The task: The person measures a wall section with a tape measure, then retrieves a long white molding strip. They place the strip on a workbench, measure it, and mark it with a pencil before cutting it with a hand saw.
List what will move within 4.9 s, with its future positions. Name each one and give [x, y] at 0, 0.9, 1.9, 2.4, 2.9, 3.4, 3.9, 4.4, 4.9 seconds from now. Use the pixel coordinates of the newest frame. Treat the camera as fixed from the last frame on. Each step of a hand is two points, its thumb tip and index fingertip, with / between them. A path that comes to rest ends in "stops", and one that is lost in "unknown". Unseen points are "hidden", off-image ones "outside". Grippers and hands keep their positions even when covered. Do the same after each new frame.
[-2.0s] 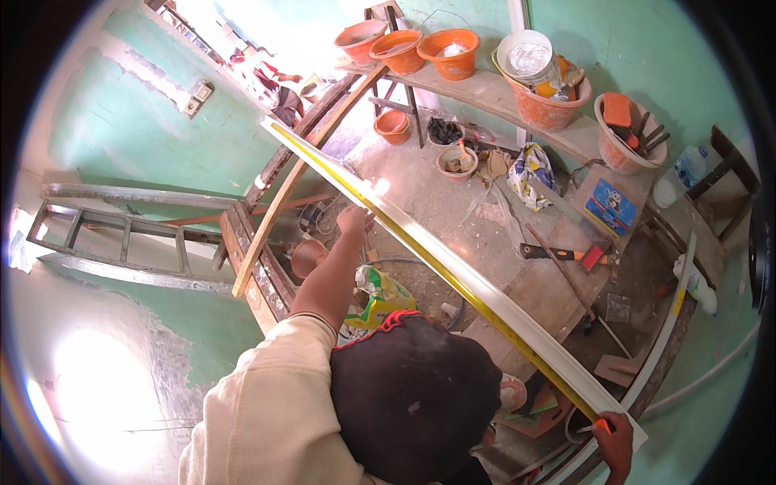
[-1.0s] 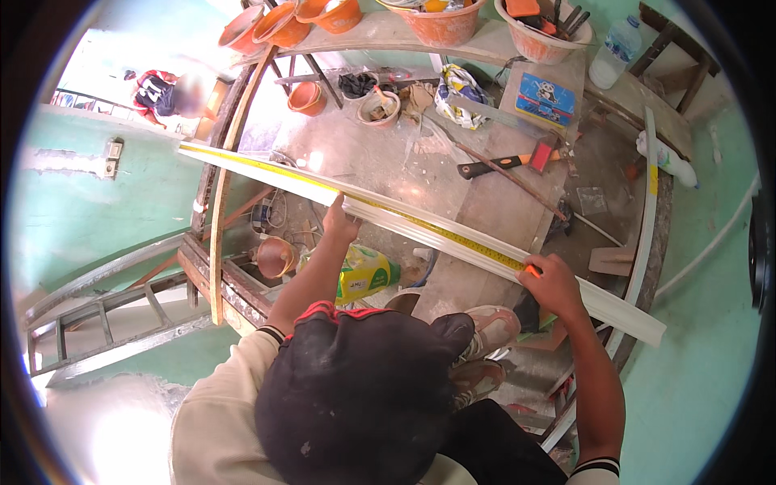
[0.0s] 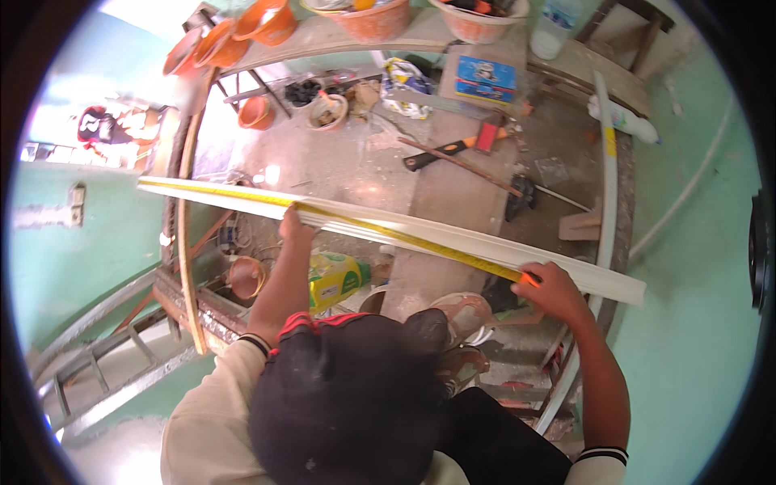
long white molding strip: [388, 227] [424, 239] hidden hidden hidden [434, 236] stops
orange tape measure with yellow blade: [530, 280] [695, 416] [657, 338] stops
right hand: [519, 293]/[524, 274] [684, 418]/[685, 421] [659, 338]/[658, 342] stops

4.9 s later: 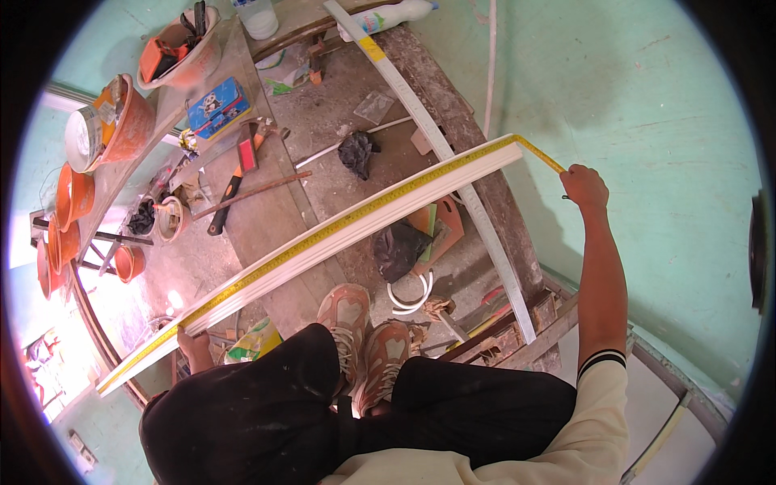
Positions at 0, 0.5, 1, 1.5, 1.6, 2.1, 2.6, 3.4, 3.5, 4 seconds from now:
long white molding strip: [309, 251] [309, 250] [310, 248] [309, 247] [309, 247] [309, 247] [308, 247] [248, 295] stops
orange tape measure with yellow blade: [569, 177] [568, 175] [567, 174] [567, 172] [567, 172] [566, 171] [565, 171] [563, 177] [550, 167] [541, 166]

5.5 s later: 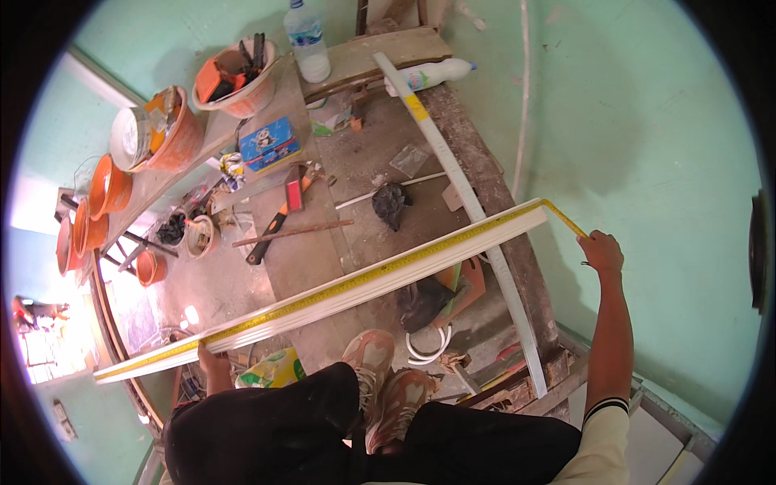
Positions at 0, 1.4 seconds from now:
long white molding strip: [327, 298] [260, 319]
orange tape measure with yellow blade: [588, 241] [544, 232]

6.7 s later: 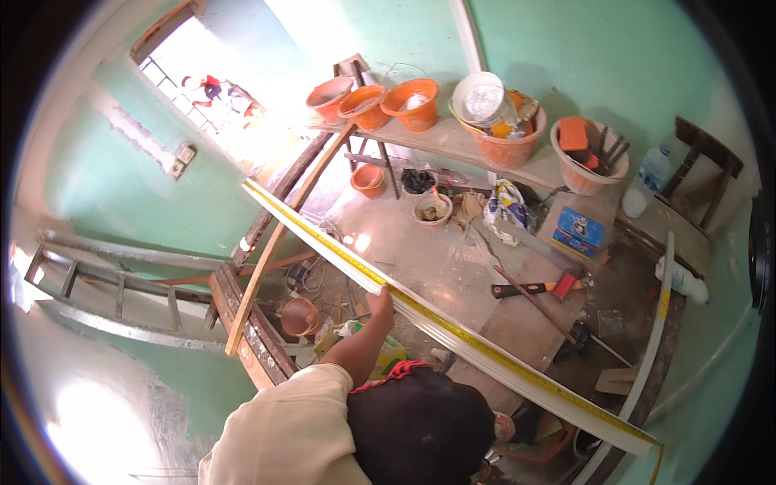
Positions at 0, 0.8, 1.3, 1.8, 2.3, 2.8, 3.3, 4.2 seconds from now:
long white molding strip: [436, 327] [496, 363] [496, 361] [488, 360] [462, 347] [457, 334] [432, 320] [432, 320]
orange tape measure with yellow blade: [654, 478] outside outside outside outside outside [610, 475] [594, 471]
left hand: [386, 284]/[380, 288] [375, 269]/[379, 271] [376, 267]/[371, 267] [374, 270]/[353, 267] [378, 270]/[358, 272] [378, 276]/[356, 275] [321, 247]/[328, 250] [332, 255]/[332, 254]
right hand: outside outside outside outside outside outside [608, 477]/[612, 470] [591, 473]/[591, 465]

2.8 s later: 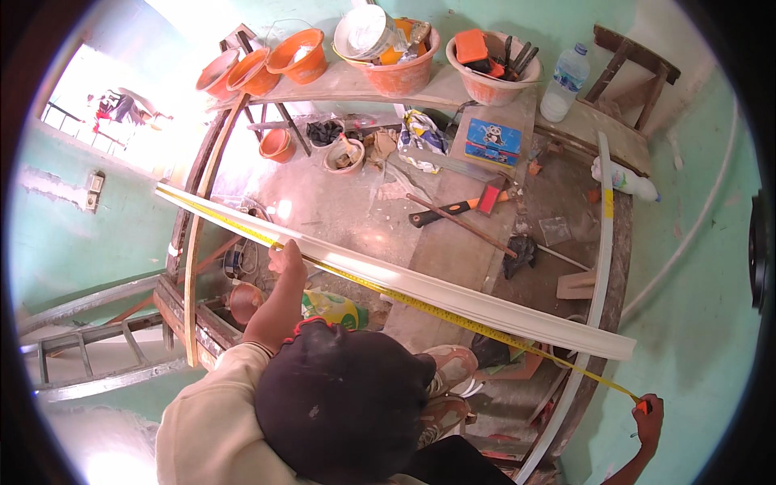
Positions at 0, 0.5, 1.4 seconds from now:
long white molding strip: [388, 275] [357, 268] [357, 268]
orange tape measure with yellow blade: [644, 406] [593, 391] [573, 389]
left hand: [292, 240]/[273, 247] [231, 231]/[239, 231] [243, 235]/[243, 233]
right hand: [637, 414]/[644, 403] [595, 387]/[596, 379] [573, 388]/[571, 379]

